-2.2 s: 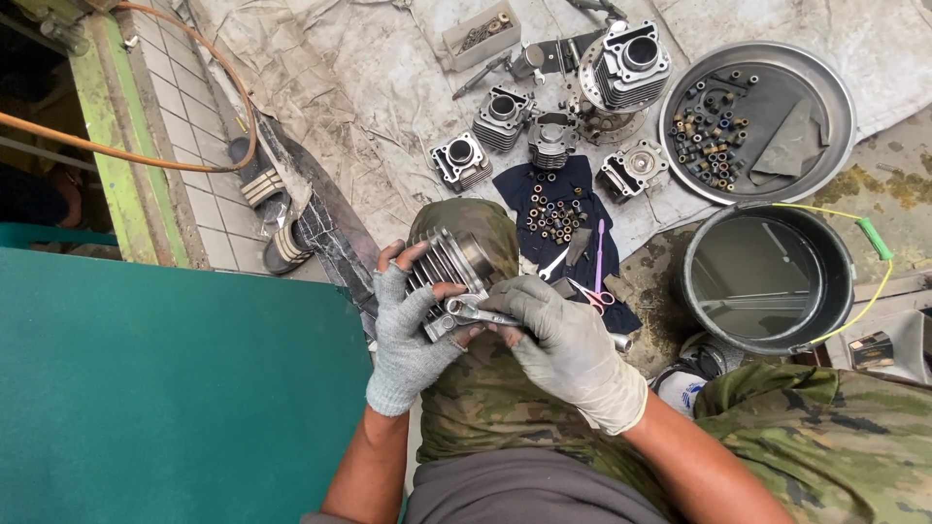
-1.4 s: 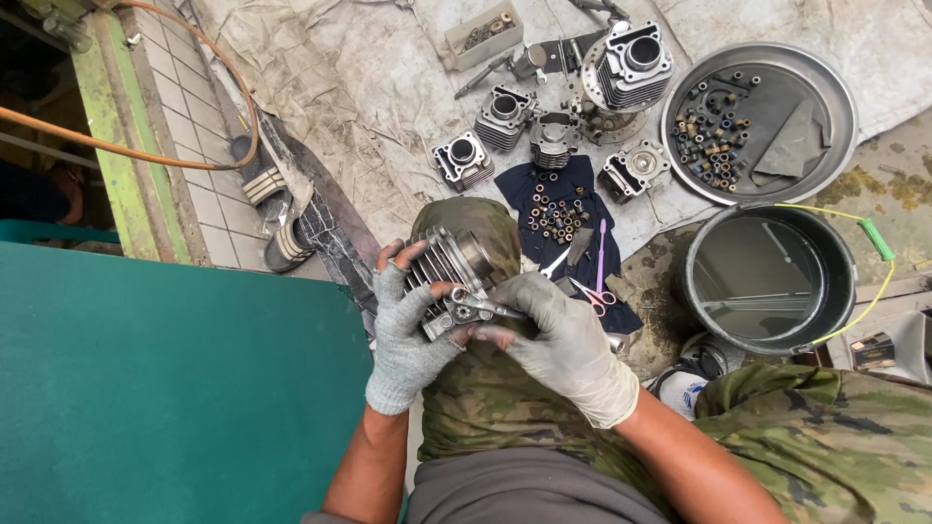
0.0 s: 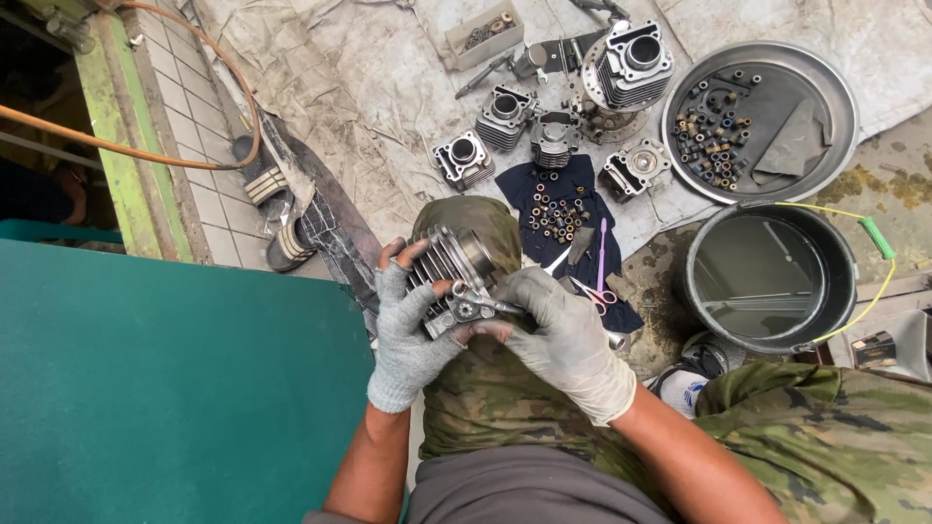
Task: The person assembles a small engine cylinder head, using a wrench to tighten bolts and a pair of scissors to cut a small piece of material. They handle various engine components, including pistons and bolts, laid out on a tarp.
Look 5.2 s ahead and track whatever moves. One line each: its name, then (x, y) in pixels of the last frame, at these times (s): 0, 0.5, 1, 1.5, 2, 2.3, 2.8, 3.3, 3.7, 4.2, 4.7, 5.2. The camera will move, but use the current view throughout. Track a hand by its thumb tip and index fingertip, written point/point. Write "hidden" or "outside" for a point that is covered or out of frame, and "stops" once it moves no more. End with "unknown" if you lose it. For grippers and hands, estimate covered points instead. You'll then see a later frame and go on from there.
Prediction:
metal socket wrench: (492, 304) (490, 309) (490, 307) (496, 305) (485, 312) (491, 306) (488, 313) (495, 313) (632, 219) (616, 277) (596, 335) hidden
right hand: (482, 320)/(491, 303) (485, 313)/(484, 303) (477, 316)/(481, 297) (483, 320)/(492, 298) (491, 313)/(481, 307) (488, 315)/(491, 304) (490, 316)/(491, 312) (494, 318)/(491, 306) (608, 220)/(612, 218) (605, 276)/(616, 283) (598, 323)/(604, 325) (597, 305)/(605, 298)

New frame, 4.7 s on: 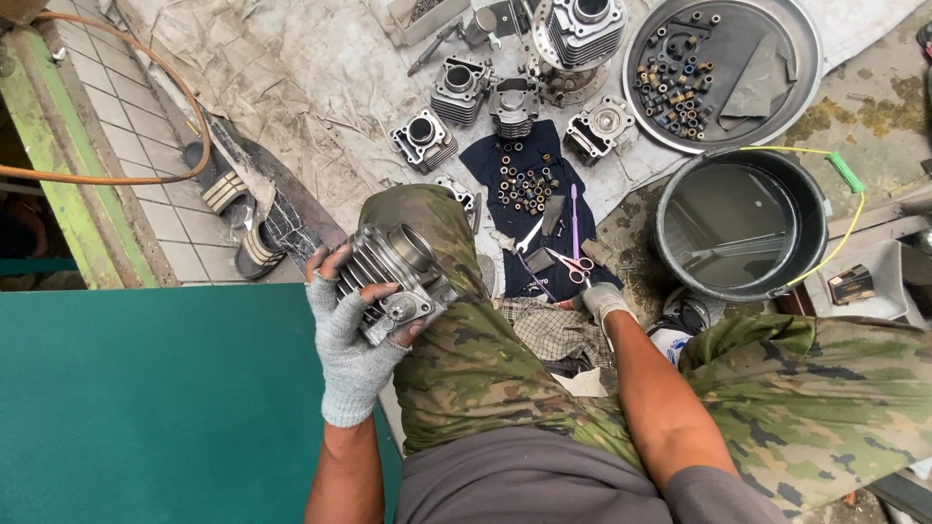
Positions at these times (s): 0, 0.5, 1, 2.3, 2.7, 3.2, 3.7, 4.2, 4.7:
finned engine cylinder block: (395, 278) (397, 280) (396, 284) (398, 285) (385, 289) (384, 300) (368, 308) (369, 308) (380, 308)
small metal chain tensioner: (402, 307) (406, 307) (410, 310) (467, 275) (452, 293) (449, 312) hidden hidden hidden
left hand: (426, 316)/(394, 286) (429, 316)/(396, 285) (435, 320)/(400, 287) (440, 322)/(326, 253) (417, 338)/(345, 276) (392, 321)/(348, 269) (361, 315)/(309, 282) (377, 323)/(308, 283) (388, 323)/(314, 278)
right hand: (577, 291)/(584, 292) (572, 274)/(581, 266) (499, 235)/(495, 204) (476, 261)/(464, 242) (451, 305)/(435, 276) (445, 325)/(435, 284) (589, 270)/(594, 277) (571, 277)/(581, 284) (562, 270)/(568, 274)

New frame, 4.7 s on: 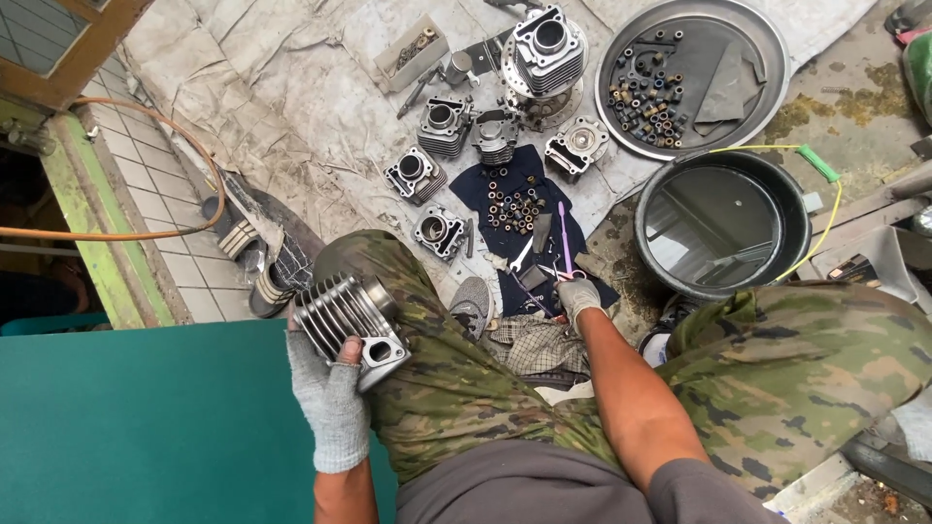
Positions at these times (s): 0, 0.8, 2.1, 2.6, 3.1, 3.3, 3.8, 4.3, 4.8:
finned engine cylinder block: (349, 326) (340, 326) (373, 295) (416, 261) (514, 239) (559, 232) (645, 198) (541, 146) (520, 154)
dark gray sandpaper piece: (542, 231) (542, 231) (538, 226) (522, 195) (592, 207) (630, 185) (715, 162) (709, 119) (562, 178)
left hand: (354, 338)/(290, 302) (336, 348)/(288, 310) (368, 311)/(324, 275) (361, 258)/(343, 231) (428, 230)/(459, 211) (489, 223)/(501, 194) (600, 161)/(633, 144) (471, 141)/(539, 105) (465, 168)/(515, 127)
right hand: (555, 284)/(562, 288) (556, 318)/(572, 311) (502, 235)/(513, 253) (497, 201)/(491, 189) (604, 213)/(598, 191) (652, 201)/(643, 186) (729, 161)/(730, 145) (685, 127)/(676, 96) (557, 242)/(543, 184)

